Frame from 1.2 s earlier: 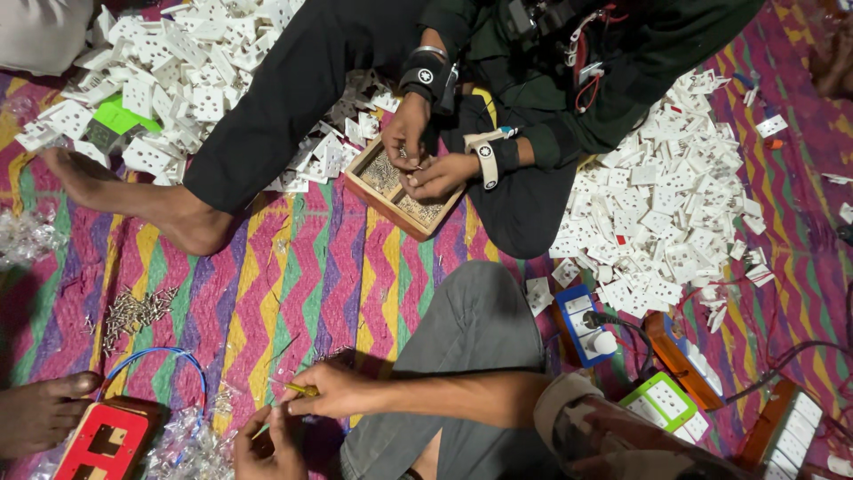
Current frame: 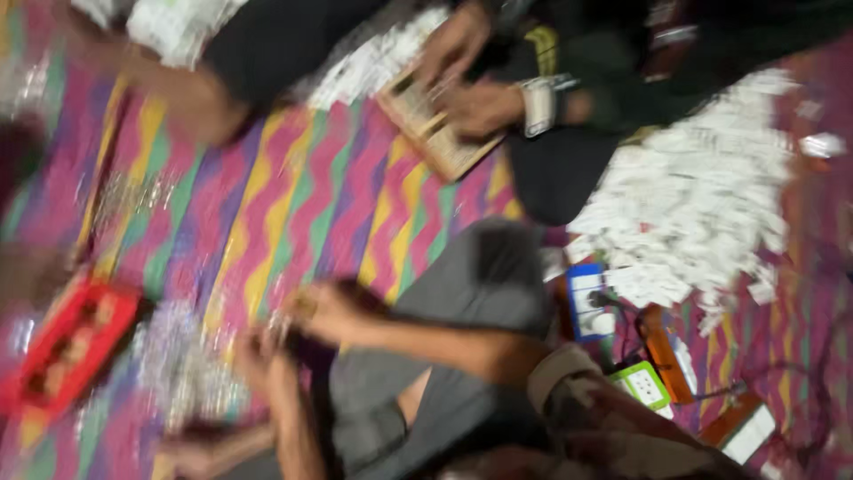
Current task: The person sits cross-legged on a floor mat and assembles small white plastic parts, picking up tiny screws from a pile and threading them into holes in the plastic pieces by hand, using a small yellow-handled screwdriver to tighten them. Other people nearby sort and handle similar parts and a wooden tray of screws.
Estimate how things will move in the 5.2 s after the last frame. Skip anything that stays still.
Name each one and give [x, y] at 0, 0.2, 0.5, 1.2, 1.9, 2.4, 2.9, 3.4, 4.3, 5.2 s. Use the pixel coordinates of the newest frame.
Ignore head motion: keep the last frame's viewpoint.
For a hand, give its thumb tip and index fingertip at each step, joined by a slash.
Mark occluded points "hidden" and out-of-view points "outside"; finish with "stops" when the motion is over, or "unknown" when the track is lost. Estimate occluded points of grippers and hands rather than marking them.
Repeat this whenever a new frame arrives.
small yellow-handled screwdriver: [303, 307] [311, 299] [313, 286] [320, 278] [337, 249] [329, 266] [321, 275] [314, 284] [299, 289] [297, 304]
small clear plastic screw packet: [277, 327] [287, 319] [276, 306] [269, 331] [171, 373] hidden hidden hidden hidden hidden
left hand: [272, 328]/[268, 326] [279, 322]/[281, 324] [271, 313]/[271, 313] [251, 328]/[250, 328] [161, 381]/[161, 377] [184, 363]/[140, 369] [219, 307]/[201, 309] [269, 323]/[270, 318] [268, 312]/[269, 313] [269, 317]/[252, 322]
right hand: [274, 314]/[275, 314] [292, 306]/[291, 304] [288, 304]/[288, 298] [300, 280]/[298, 282] [323, 258]/[321, 255] [316, 275]/[313, 272] [309, 283]/[310, 277] [294, 299]/[286, 299] [280, 305]/[279, 305] [283, 330]/[289, 318]

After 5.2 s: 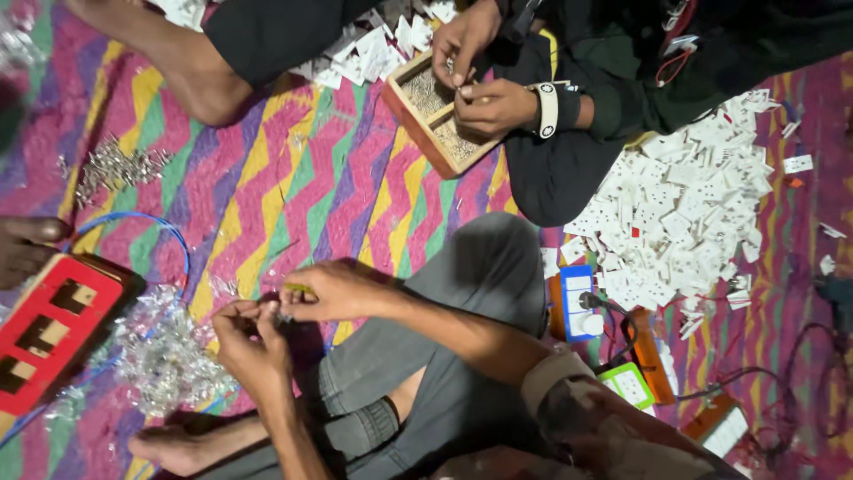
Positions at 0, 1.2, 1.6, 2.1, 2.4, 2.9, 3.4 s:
small yellow-handled screwdriver: [297, 289] hidden hidden hidden hidden [307, 265] [307, 274]
small clear plastic screw packet: [276, 311] [265, 297] [270, 292] [272, 295] [274, 291] [263, 286] [277, 288]
left hand: [268, 302]/[250, 307] [254, 297]/[252, 293] [258, 295]/[260, 291] [259, 301]/[256, 301] [271, 302]/[262, 299] [252, 297]/[248, 290] [275, 291]/[275, 288]
right hand: [283, 315]/[289, 304] [282, 302]/[269, 292] [284, 297]/[286, 296] [285, 297]/[286, 295] [287, 293]/[289, 294] [290, 275]/[280, 272] [287, 288]/[290, 283]

